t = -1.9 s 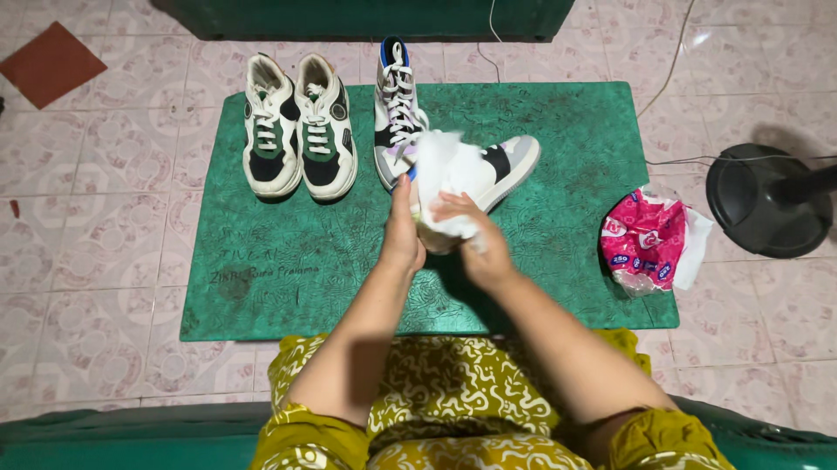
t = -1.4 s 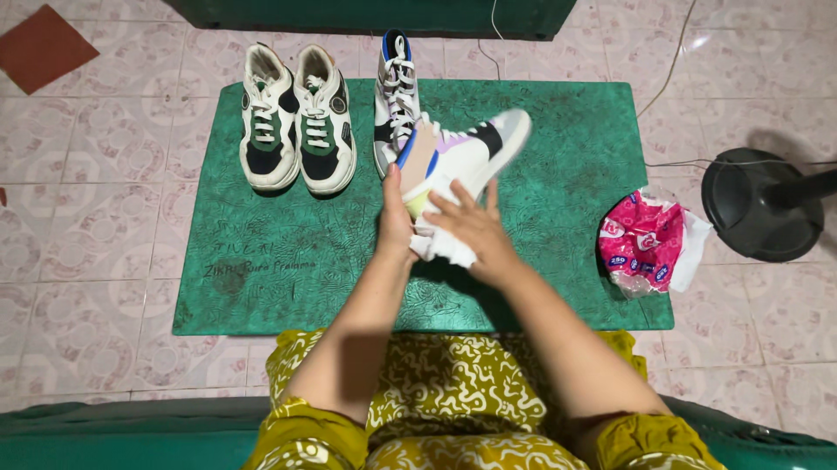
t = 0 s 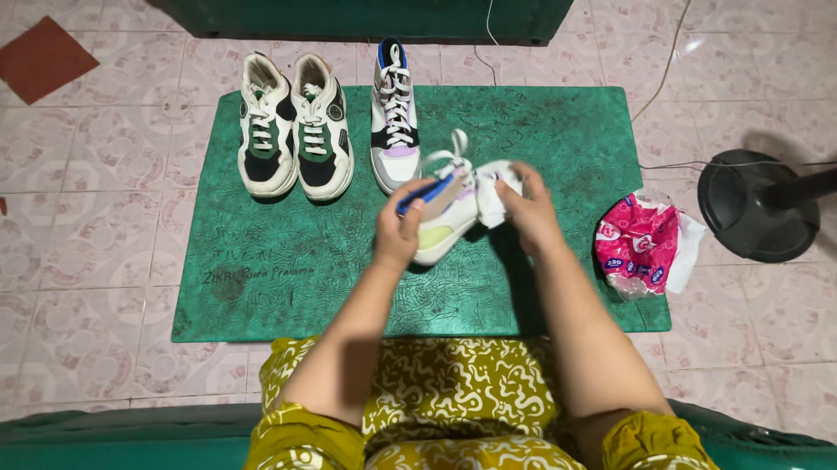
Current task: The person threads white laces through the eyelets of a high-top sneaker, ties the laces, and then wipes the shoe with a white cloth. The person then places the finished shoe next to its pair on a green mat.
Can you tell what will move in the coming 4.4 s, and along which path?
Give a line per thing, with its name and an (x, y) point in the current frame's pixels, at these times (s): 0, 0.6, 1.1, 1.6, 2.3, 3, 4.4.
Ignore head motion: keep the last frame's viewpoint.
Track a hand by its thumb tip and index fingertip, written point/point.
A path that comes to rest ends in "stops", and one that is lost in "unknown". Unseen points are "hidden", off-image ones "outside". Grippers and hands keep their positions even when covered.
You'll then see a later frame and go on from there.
white, lilac and black high-top sneaker: (458, 202) (455, 215) (461, 201) (475, 166) (480, 182) (491, 179) (484, 150)
white wiping cloth: (493, 193) (483, 190) (484, 170) (473, 183) (597, 151) (604, 132) (538, 161)
left hand: (420, 201)/(428, 183) (423, 221)/(419, 194) (419, 205)/(424, 188) (415, 202)/(421, 175) (426, 212)/(438, 184) (426, 204)/(433, 180) (416, 186)/(421, 172)
right hand: (502, 186)/(511, 171) (486, 209)/(485, 194) (504, 188)/(507, 178) (485, 217)/(486, 202) (590, 153)/(612, 130) (592, 155)/(600, 129) (523, 170)/(535, 157)

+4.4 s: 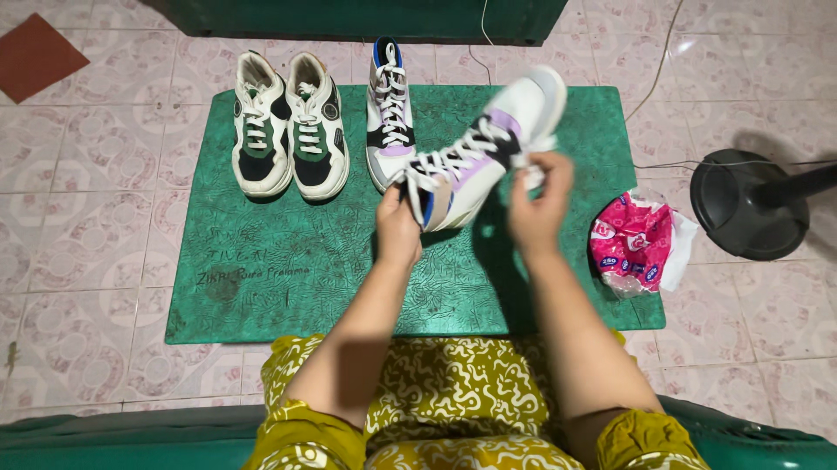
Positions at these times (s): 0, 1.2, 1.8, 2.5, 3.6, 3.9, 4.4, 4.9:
white, lilac and black high-top sneaker: (481, 151) (478, 162) (484, 213) (532, 176) (448, 173) (457, 204) (457, 187) (482, 148)
white, lilac and black high-top sneaker: (390, 114) (390, 114) (390, 114) (384, 115) (405, 161) (410, 203) (410, 185) (400, 147)
white wiping cloth: (534, 163) (585, 168) (575, 236) stops
left hand: (413, 187)/(418, 173) (424, 192)/(424, 180) (439, 210)/(442, 199) (400, 181)/(391, 156) (429, 221)/(379, 179) (400, 227)/(365, 213) (392, 214)/(393, 205) (372, 197)/(377, 167)
right hand: (520, 172)/(531, 159) (581, 188)/(584, 173) (504, 236)/(498, 174) (529, 215)/(548, 179) (430, 204)/(475, 184) (462, 227)/(499, 217) (479, 209)/(470, 209) (505, 199)/(495, 174)

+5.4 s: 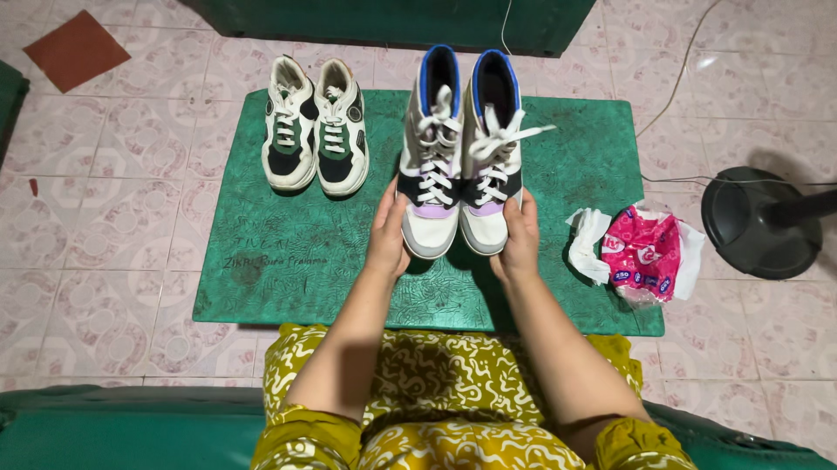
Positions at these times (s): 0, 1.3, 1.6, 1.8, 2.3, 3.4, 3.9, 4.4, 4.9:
white, lilac and black high-top sneaker: (492, 157) (484, 194) (484, 194) (484, 194) (484, 194) (504, 192) (495, 188) stops
white, lilac and black high-top sneaker: (432, 154) (452, 190) stops
cream, black and green low-top sneaker: (289, 124) (293, 139) (298, 147) (312, 160) (348, 196) (356, 188) (342, 190) stops
cream, black and green low-top sneaker: (340, 128) (343, 141) (351, 143) (365, 153) (394, 190) stops
white wiping cloth: (587, 244) (587, 244) (587, 244) (587, 244) (587, 244) (587, 244) (590, 234) (609, 211) (593, 210)
left hand: (401, 196)/(405, 175) (314, 159)/(246, 139) (321, 178)/(266, 147) (335, 185)/(284, 159) (370, 222)/(319, 190) (375, 197)/(323, 160) (469, 246)/(439, 196) (475, 247)/(451, 202) (574, 202)/(588, 195)
right hand: (512, 200)/(509, 182) (321, 213)/(371, 150) (344, 205)/(386, 149) (357, 209)/(400, 159) (382, 245)/(422, 198) (484, 211)/(520, 185) (562, 257)/(573, 224) (594, 223)/(596, 203) (583, 209)/(581, 183)

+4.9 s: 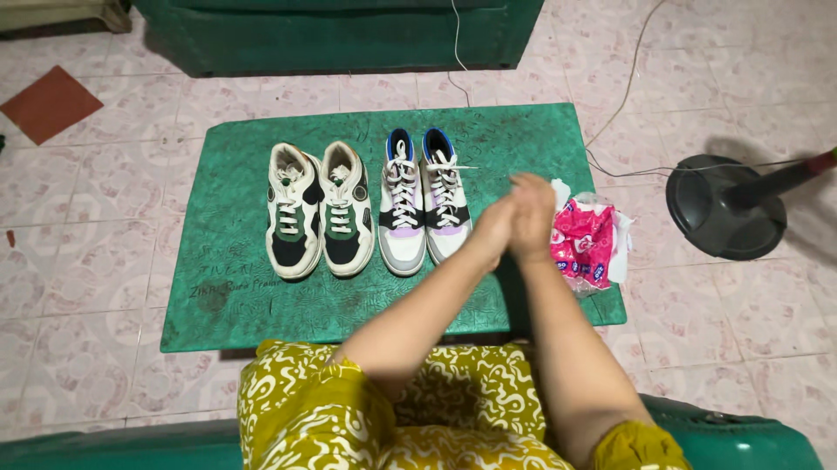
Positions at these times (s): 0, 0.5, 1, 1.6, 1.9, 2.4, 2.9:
left hand: (519, 193)/(534, 186) (415, 204)/(407, 178) (289, 205)/(306, 184) (306, 197)/(321, 176) (319, 219)/(341, 212) (372, 221)/(382, 193) (328, 195)/(327, 173)
right hand: (524, 198)/(522, 175) (501, 206)/(465, 193) (462, 187)/(463, 177) (455, 169)/(428, 155) (440, 202)/(438, 213) (396, 191)/(387, 178) (442, 179)/(412, 176)

